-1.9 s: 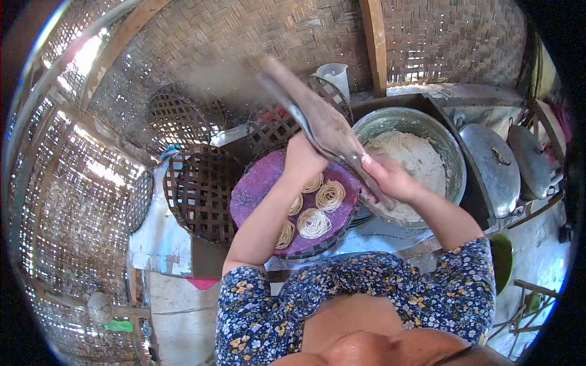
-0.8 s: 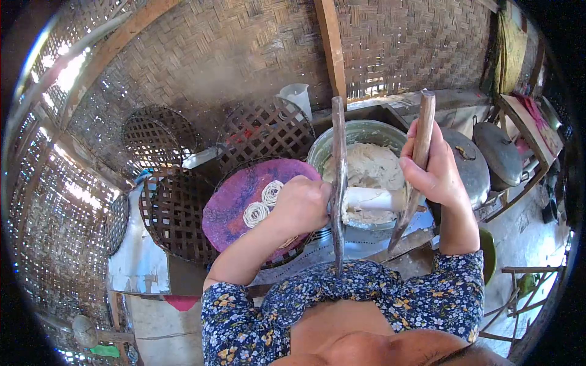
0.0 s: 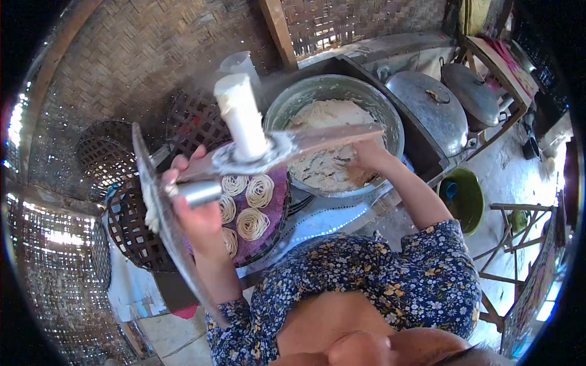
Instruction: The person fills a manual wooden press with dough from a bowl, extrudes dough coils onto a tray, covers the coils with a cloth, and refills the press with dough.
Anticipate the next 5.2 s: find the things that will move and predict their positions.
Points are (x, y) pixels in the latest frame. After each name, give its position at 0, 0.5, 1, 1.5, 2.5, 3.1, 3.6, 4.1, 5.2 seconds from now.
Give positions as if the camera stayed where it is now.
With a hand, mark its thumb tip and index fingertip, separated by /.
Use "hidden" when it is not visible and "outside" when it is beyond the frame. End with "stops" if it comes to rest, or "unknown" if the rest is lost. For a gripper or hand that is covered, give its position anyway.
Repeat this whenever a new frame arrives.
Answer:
dark press half with metal cylinder: (165, 210) (180, 222) (191, 227) (254, 186) (252, 167) (275, 168) (262, 143) (260, 150) (212, 208)
wooden press handle with white plunger: (256, 151) (265, 209) (266, 206) (287, 210) (290, 201) (303, 196) (305, 171) (303, 181) (226, 181)
wooden dough spatula: (359, 168) (397, 141) (388, 156) (369, 127) (308, 127) (324, 140) (302, 150) (301, 159) hidden
left hand: (176, 202)/(173, 169) (201, 233)/(198, 198) (223, 231)/(211, 198) (270, 196)/(256, 169) (262, 164)/(263, 152) (281, 170)/(274, 156) (264, 140)/(267, 132) (254, 145)/(263, 140) (238, 219)/(220, 190)
right hand: (352, 166)/(353, 147) (409, 141)/(410, 140) (383, 165)/(388, 159) (398, 135)/(386, 126) (355, 114)/(364, 104) (315, 164)/(313, 160) (321, 161)/(326, 150) (315, 170)/(325, 161) (256, 229)/(222, 162)

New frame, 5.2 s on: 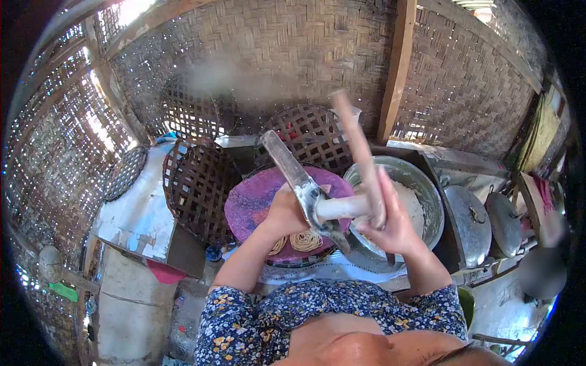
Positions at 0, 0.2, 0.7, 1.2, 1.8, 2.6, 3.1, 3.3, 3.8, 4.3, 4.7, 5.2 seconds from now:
dark press half with metal cylinder: (310, 201) (309, 201) (254, 230) (215, 257) (229, 253) (316, 228) (302, 226) (298, 220) (299, 219) (319, 228) (327, 232) (347, 210)
wooden press handle with white plunger: (368, 183) (339, 185) (256, 230) (190, 260) (203, 257) (342, 198) (323, 216) (320, 212) (321, 215) (341, 222) (354, 231) (371, 210)
left hand: (325, 220)/(327, 193) (324, 222)/(319, 192) (268, 241)/(253, 215) (197, 243)/(209, 222) (223, 234)/(233, 220) (270, 176)/(280, 127) (245, 168)/(263, 173) (231, 160)/(247, 167) (220, 158)/(236, 173) (245, 161)/(266, 174) (329, 224)/(333, 221) (329, 224)/(331, 227)
right hand: (358, 226)/(379, 170) (343, 238)/(354, 190) (330, 197)/(337, 165) (347, 195)/(344, 195) (332, 264)/(324, 263) (398, 247)/(355, 255) (369, 246)/(356, 248) (370, 250)/(361, 241) (381, 264)/(372, 236) (393, 273)/(381, 250) (392, 267)/(377, 243) (401, 253)/(387, 237)

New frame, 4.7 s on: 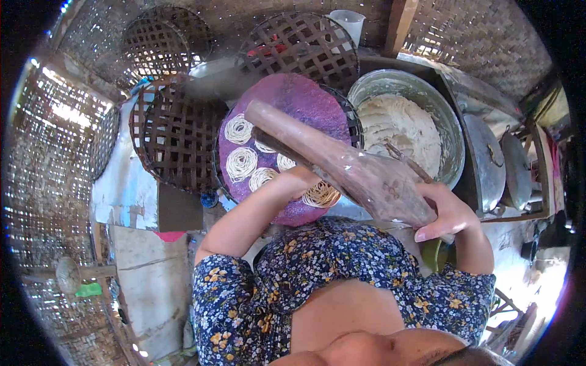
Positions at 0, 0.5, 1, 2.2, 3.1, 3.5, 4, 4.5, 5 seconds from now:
dark press half with metal cylinder: (334, 181) (360, 149) (366, 137) (192, 229) (195, 226) (194, 226) (202, 219) (210, 213) (299, 170)
wooden press handle with white plunger: (371, 180) (393, 151) (401, 139) (162, 241) (167, 238) (167, 237) (178, 232) (182, 222) (333, 149)
round woven tray with purple liner: (287, 148) (287, 148) (287, 148) (287, 148) (287, 148) (287, 148) (287, 149) (299, 143) (299, 143)
left hand: (336, 163)/(340, 156) (336, 161)/(338, 162) (310, 187)/(310, 152) (191, 201)/(174, 186) (196, 200)/(185, 184) (201, 200)/(187, 189) (193, 194)/(193, 182) (193, 188)/(196, 169) (215, 101)/(255, 67)
right hand: (419, 241)/(400, 197) (431, 223)/(411, 188) (434, 212)/(409, 178) (343, 178)/(343, 178) (355, 188)/(346, 180) (375, 171)/(369, 162) (359, 136)/(361, 139) (351, 200)/(346, 203) (384, 176)/(353, 199)

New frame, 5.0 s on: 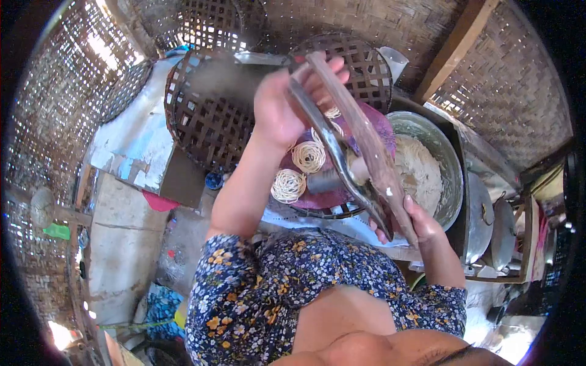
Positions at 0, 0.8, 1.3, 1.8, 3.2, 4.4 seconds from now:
dark press half with metal cylinder: (342, 169) (347, 155) (348, 152) (370, 177) (377, 149) (385, 133)
wooden press handle with white plunger: (377, 160) (369, 150) (377, 154) (396, 179) (392, 139) (399, 124)
left hand: (296, 83)/(334, 71) (261, 58)/(301, 53) (252, 51)/(299, 41) (286, 66)/(334, 63) (303, 38)/(349, 33) (277, 16)/(328, 14)
right hand: (408, 195)/(372, 211) (410, 193)/(397, 203) (419, 206)/(406, 191) (424, 226)/(415, 216) (420, 170)/(403, 189) (421, 166)/(420, 166)

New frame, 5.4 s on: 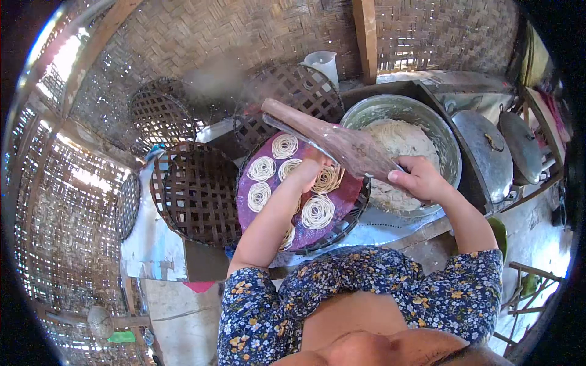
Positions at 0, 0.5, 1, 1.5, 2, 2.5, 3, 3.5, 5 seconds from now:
dark press half with metal cylinder: (330, 154) (353, 132) (271, 191) (225, 259) (230, 219) (351, 190) (239, 172) (240, 204) (281, 208)
wooden press handle with white plunger: (348, 148) (374, 131) (275, 185) (205, 260) (240, 219) (397, 260) (457, 141) (358, 167) (340, 219)
wooden dough spatula: (413, 189) (413, 189) (413, 189) (413, 189) (413, 189) (413, 189) (413, 189) (423, 190) (437, 169)
round woven tray with purple liner: (301, 189) (301, 189) (301, 189) (298, 189) (286, 190) stops
left hand: (333, 143)/(337, 140) (325, 174)/(318, 160) (286, 182)/(272, 166) (194, 239)/(203, 230) (243, 213)/(238, 201) (316, 201)/(315, 189) (267, 187)/(269, 152) (273, 198)/(262, 170) (311, 206)/(302, 183)
right hand: (389, 175)/(396, 174) (402, 159)/(406, 167) (346, 172)/(344, 165) (361, 183)/(359, 185) (357, 228)/(352, 217) (352, 237)/(350, 222) (520, 141)/(530, 125) (408, 182)/(411, 167) (453, 174)/(454, 176)

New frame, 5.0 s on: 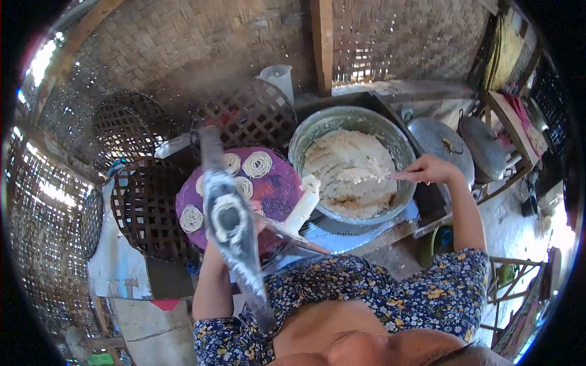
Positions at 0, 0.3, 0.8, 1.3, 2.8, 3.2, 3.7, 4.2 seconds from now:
dark press half with metal cylinder: (230, 222) (309, 182) (305, 168) (304, 160) (313, 162) (310, 149) (295, 148) (202, 169)
wooden press handle with white plunger: (288, 231) (332, 206) (330, 202) (325, 198) (330, 205) (335, 185) (328, 192) (289, 201)
wooden dough spatula: (389, 176) (387, 164) (378, 140) (392, 117) (375, 139) (351, 139) (337, 150) (387, 198)
left hand: (259, 220)/(249, 197) (316, 194)/(309, 167) (319, 167)/(311, 153) (314, 166)/(309, 147) (321, 166)/(314, 152) (309, 151)/(304, 138) (296, 145)/(300, 142) (229, 173)/(227, 156)
right hand: (406, 180)/(408, 181) (419, 173)/(402, 167) (355, 171)/(351, 167) (415, 123)/(418, 110) (368, 156)/(371, 151) (369, 151)/(376, 139) (358, 165)/(363, 157) (403, 155)/(408, 131)

